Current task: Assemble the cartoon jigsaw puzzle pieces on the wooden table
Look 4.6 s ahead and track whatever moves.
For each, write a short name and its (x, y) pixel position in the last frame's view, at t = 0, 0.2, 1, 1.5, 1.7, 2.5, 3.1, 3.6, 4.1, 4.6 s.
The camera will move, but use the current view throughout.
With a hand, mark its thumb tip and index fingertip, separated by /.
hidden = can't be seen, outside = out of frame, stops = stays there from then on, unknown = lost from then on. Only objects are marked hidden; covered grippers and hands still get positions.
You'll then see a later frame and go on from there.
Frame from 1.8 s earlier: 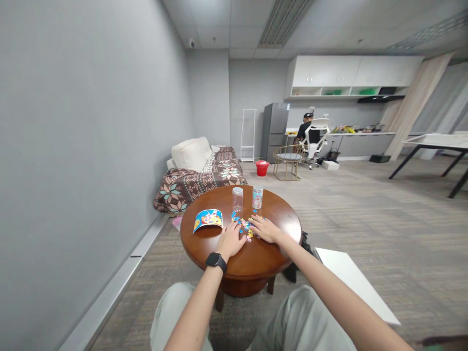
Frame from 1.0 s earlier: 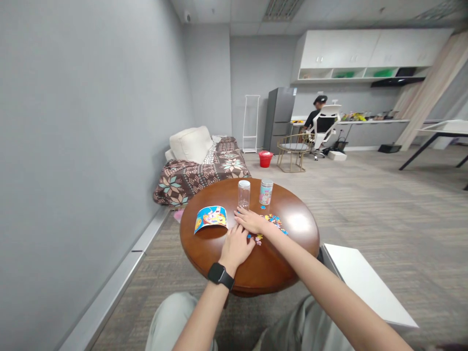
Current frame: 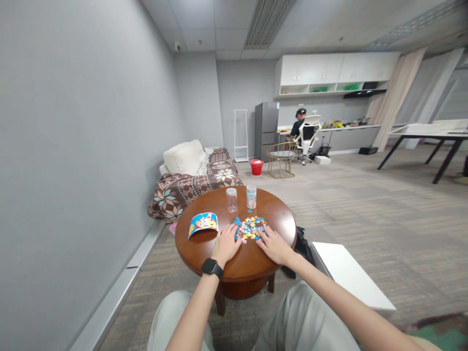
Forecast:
left hand: (239, 235)/(238, 228) (239, 235)/(240, 230) (238, 238)/(239, 229) (239, 238)/(242, 233) (238, 238)/(242, 233) (232, 237)/(234, 233) (236, 238)/(237, 238) (243, 240)/(244, 236) (244, 243)/(247, 241) (242, 242)/(244, 236)
right hand: (256, 241)/(256, 230) (252, 239)/(251, 229) (241, 230)/(237, 225) (241, 229)/(238, 231) (240, 229)/(237, 229) (244, 229)/(238, 228) (266, 222)/(261, 224) (262, 240)/(255, 240) (262, 241)/(252, 247) (261, 238)/(251, 232)

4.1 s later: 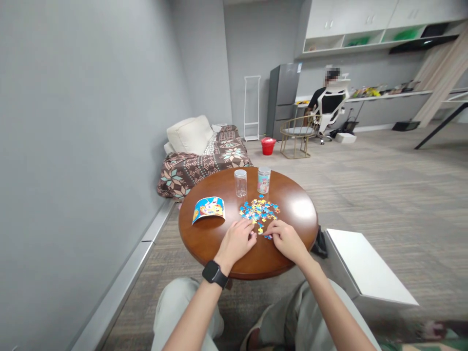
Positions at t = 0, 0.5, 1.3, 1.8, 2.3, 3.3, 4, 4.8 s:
yellow jigsaw piece: (260, 231) (260, 231) (260, 231) (260, 231) (260, 231) (253, 222) (257, 225) (257, 225)
left hand: (253, 233)/(257, 231) (251, 231)/(254, 225) (253, 232)/(256, 221) (254, 234)/(256, 228) (253, 233)/(257, 229) (250, 233)/(256, 229) (245, 231)/(250, 233) (252, 238)/(258, 233)
right hand: (274, 232)/(263, 238) (273, 228)/(262, 221) (267, 234)/(252, 221) (266, 233)/(256, 223) (266, 232)/(256, 223) (264, 234)/(255, 226) (264, 234)/(258, 230) (265, 234)/(261, 233)

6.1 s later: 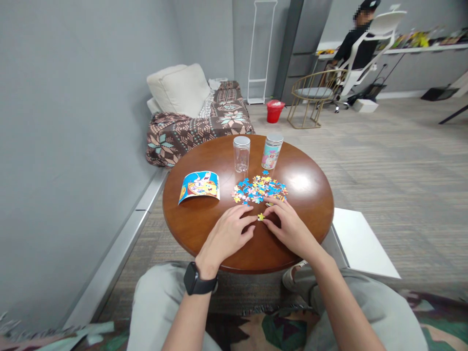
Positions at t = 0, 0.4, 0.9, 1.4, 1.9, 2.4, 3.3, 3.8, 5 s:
blue jigsaw piece: hidden hidden (247, 204) (248, 206) (250, 209) (249, 207) (248, 218) (247, 217) hidden
yellow jigsaw piece: hidden hidden hidden hidden (270, 203) (270, 204) (270, 212) stops
right hand: (267, 219)/(265, 219) (269, 218)/(268, 221) (266, 218)/(263, 217) (269, 219)/(268, 220) (276, 213)/(271, 202) (276, 212)/(268, 211) (271, 213)/(267, 213) stops

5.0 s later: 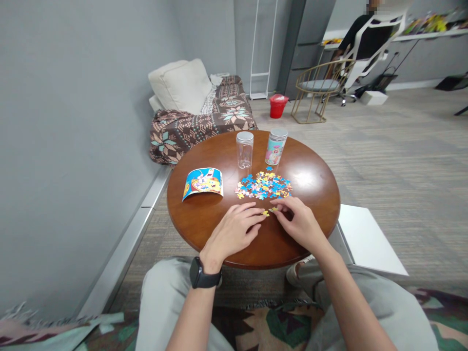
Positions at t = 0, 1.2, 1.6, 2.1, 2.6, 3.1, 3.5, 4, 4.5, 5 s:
yellow jigsaw piece: (266, 213) (260, 215) (260, 215) (260, 216) (260, 215) (261, 216) (260, 216) (261, 214) (257, 208) (257, 208)
left hand: (258, 224)/(267, 219) (256, 223)/(261, 220) (256, 223)/(260, 219) (256, 224)/(260, 219) (256, 224)/(259, 219) (256, 223)/(259, 219) (256, 224)/(259, 219) (257, 226)/(262, 223) (245, 213)/(248, 208) (245, 212)/(248, 212)
right hand: (277, 210)/(271, 208) (278, 211)/(271, 206) (278, 211)/(272, 209) (276, 212)/(267, 208) (278, 213)/(273, 215) (275, 212)/(269, 194) (275, 212)/(270, 191) (276, 211)/(276, 183) (277, 209)/(287, 179) (276, 211)/(270, 200)

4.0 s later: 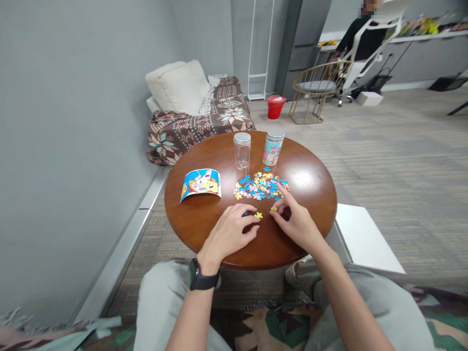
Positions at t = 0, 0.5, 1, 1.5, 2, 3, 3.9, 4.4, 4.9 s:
yellow jigsaw piece: (274, 209) (277, 207) (274, 209) (273, 208) (272, 210) (262, 216) (263, 219) stops
left hand: (255, 226)/(260, 223) (243, 213)/(246, 208) (243, 212)/(246, 212) (242, 213)/(245, 214) (243, 214)/(247, 215) (242, 213)/(247, 209) (240, 218)/(249, 208) (243, 218)/(252, 215) (243, 216)/(251, 215)
right hand: (273, 211)/(273, 183) (275, 209)/(285, 179) (274, 211)/(267, 201) (274, 211)/(267, 208) (273, 211)/(268, 209) (266, 217)/(260, 214) (268, 221)/(266, 220) (268, 220)/(270, 222) (269, 220)/(271, 223)

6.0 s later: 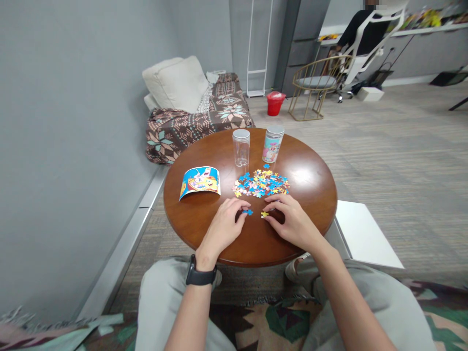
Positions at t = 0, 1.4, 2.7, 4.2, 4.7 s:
left hand: (243, 214)/(250, 211) (244, 213)/(250, 211) (256, 225)/(267, 224) (256, 226)/(263, 220) (256, 227)/(261, 219)
right hand: (267, 216)/(264, 214) (270, 212)/(269, 215) (278, 219)/(262, 214) (268, 215)/(263, 217) (266, 215)/(258, 216)

